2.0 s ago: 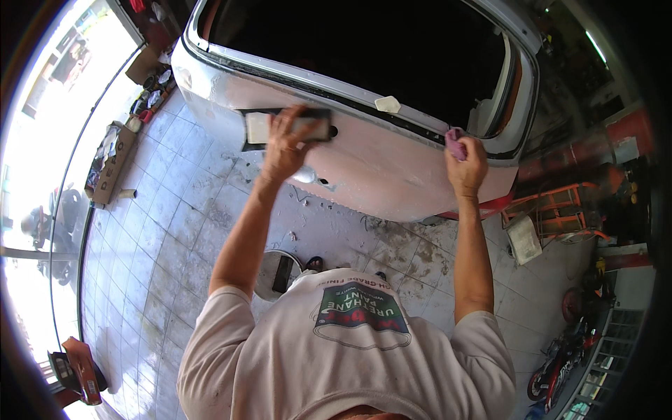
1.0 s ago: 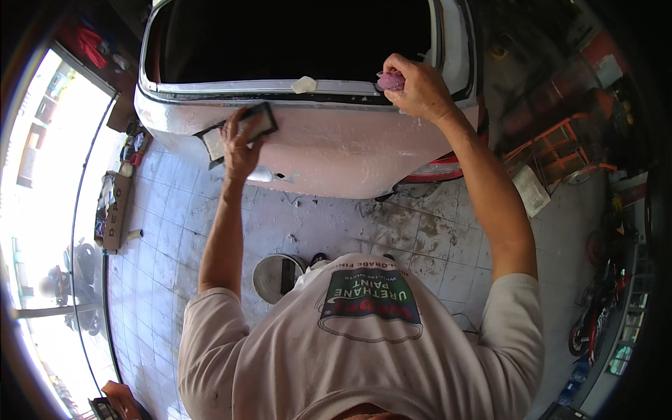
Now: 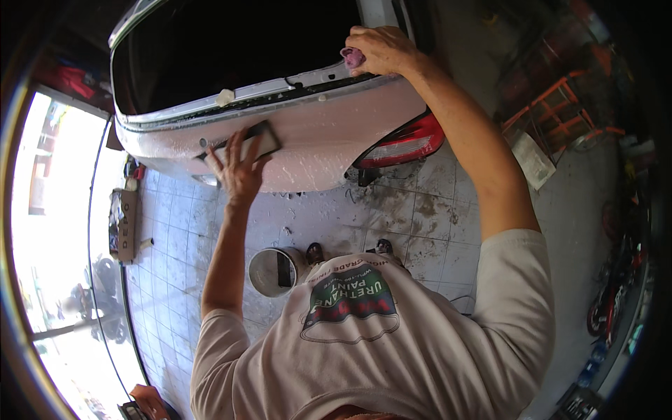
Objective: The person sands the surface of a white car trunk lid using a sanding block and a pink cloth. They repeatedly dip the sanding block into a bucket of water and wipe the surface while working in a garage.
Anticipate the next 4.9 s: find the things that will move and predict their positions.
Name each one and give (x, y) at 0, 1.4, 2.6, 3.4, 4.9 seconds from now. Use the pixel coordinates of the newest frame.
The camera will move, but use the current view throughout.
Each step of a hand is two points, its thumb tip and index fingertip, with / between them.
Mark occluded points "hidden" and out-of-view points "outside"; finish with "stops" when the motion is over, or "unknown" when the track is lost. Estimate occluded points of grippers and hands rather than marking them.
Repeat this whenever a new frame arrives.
sanding block wrapped in black sandpaper: (239, 148) (371, 96) (261, 156) (150, 165) (147, 159)
pink cloth: (353, 58) (342, 190) (404, 168) (360, 75) (354, 77)
left hand: (274, 157)/(269, 134) (400, 106)/(409, 81) (282, 165)/(282, 146) (165, 143)/(152, 136) (160, 142)/(150, 132)
right hand: (356, 74)/(355, 50) (331, 165)/(336, 169) (383, 152)/(393, 145) (349, 92)/(355, 67) (341, 93)/(352, 69)

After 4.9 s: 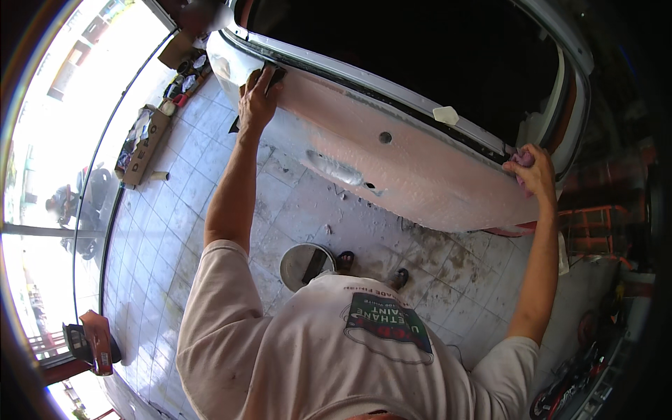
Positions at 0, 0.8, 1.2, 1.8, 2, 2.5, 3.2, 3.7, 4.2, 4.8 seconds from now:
sanding block wrapped in black sandpaper: (257, 97) (367, 149) (308, 112) (275, 105) (323, 170) (381, 276) (320, 275) (320, 275) (287, 294) (281, 346)
pink cloth: (523, 164) (524, 165) (523, 163) (519, 158) (516, 156) (406, 244) (301, 270) (295, 267) (285, 261) (304, 88)
left hand: (287, 87)/(279, 68) (390, 154)/(399, 132) (339, 124)/(346, 103) (296, 97)/(287, 81) (294, 145)/(307, 132) (354, 256)/(380, 247) (312, 261)/(313, 263) (312, 262)/(316, 263) (287, 288)/(292, 277) (278, 328)/(278, 330)
right hand: (507, 169)/(523, 155) (507, 167)/(523, 154) (505, 168)/(521, 156) (502, 163)/(518, 148) (505, 155)/(519, 136) (410, 236)/(408, 214) (432, 165)/(431, 139) (434, 164)/(434, 142) (291, 252)/(286, 251) (306, 101)/(292, 83)

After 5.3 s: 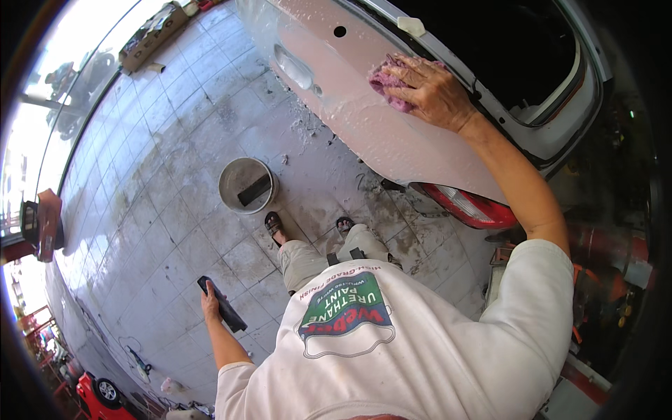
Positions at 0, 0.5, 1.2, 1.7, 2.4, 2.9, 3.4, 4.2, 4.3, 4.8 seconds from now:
sanding block wrapped in black sandpaper: (223, 304) (291, 313) (409, 356) (379, 317) (481, 192) (454, 152) (452, 157) (433, 176) (457, 171) (431, 151)
pink cloth: (391, 82) (482, 154) (481, 163) (514, 181) (541, 141) (538, 138) (532, 139) stops
left hand: (204, 277)/(209, 285) (273, 294)/(280, 297) (390, 354)/(397, 350) (367, 318)/(367, 310) (490, 174)/(467, 164) (459, 134)/(436, 123) (460, 138)/(439, 134) (444, 155)/(416, 153) (465, 153)/(437, 149) (441, 127)/(410, 111)
right hand: (399, 102)/(387, 88) (480, 180)/(477, 161) (482, 179)/(478, 164) (516, 183)/(515, 180) (544, 154)/(538, 138) (543, 150)/(533, 132) (540, 146)/(530, 127) (538, 146)/(524, 126) (538, 145)/(522, 124) (538, 152)/(522, 131)

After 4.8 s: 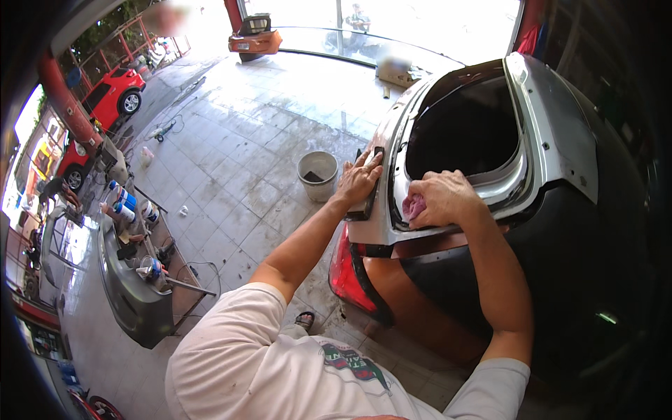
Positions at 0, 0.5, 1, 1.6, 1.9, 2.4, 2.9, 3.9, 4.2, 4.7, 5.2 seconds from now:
sanding block wrapped in black sandpaper: (364, 183) (357, 178) (359, 181) (360, 182) (355, 233) (360, 239) (357, 233) (346, 210) (348, 255) (356, 247) (365, 236)
left hand: (379, 172)/(377, 154) (369, 173)/(369, 156) (374, 168)/(369, 157) (381, 173)/(371, 159) (365, 231)/(371, 202) (370, 238)/(374, 211) (369, 223)/(365, 201) (356, 202)/(360, 188) (358, 259)/(360, 230) (368, 251)/(370, 221) (378, 230)/(376, 204)

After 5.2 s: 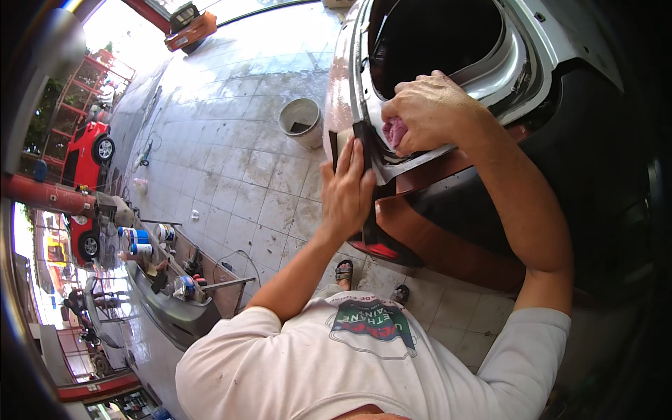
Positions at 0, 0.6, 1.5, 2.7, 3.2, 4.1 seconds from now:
sanding block wrapped in black sandpaper: (355, 178) (352, 167) (350, 178) (340, 163) (346, 150) (348, 195)
left hand: (367, 166)/(354, 137) (368, 153)/(353, 128) (364, 176)/(349, 143) (348, 156)/(337, 132) (355, 134)/(341, 112) (360, 184)/(351, 150)
right hand: (407, 154)/(398, 125) (404, 150)/(395, 124) (415, 151)/(404, 120) (412, 148)/(401, 121) (410, 149)/(400, 121) (402, 140)/(399, 124)

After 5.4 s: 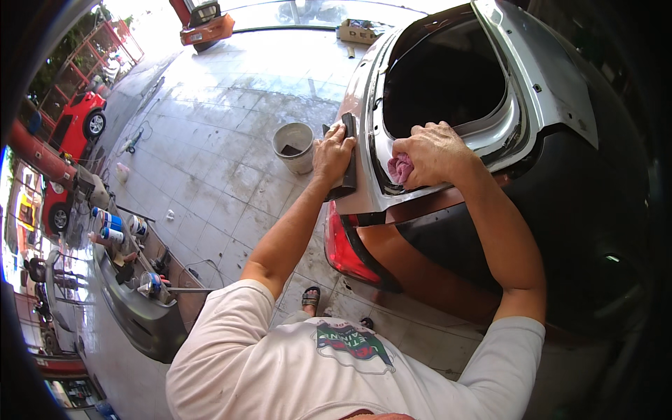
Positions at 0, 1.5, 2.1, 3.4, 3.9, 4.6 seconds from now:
sanding block wrapped in black sandpaper: (340, 156) (341, 162) (340, 132) (340, 218) (354, 218) (353, 164)
pink cloth: (400, 168) (399, 170) (399, 168) (413, 172) stops
left hand: (352, 144)/(343, 129) (353, 149)/(345, 131) (351, 122)/(351, 118) (350, 214)/(343, 186) (366, 220)/(363, 189) (363, 160)/(361, 136)
right hand: (412, 183)/(404, 159) (415, 188)/(405, 161) (410, 184)/(399, 156) (422, 188)/(413, 161) stops

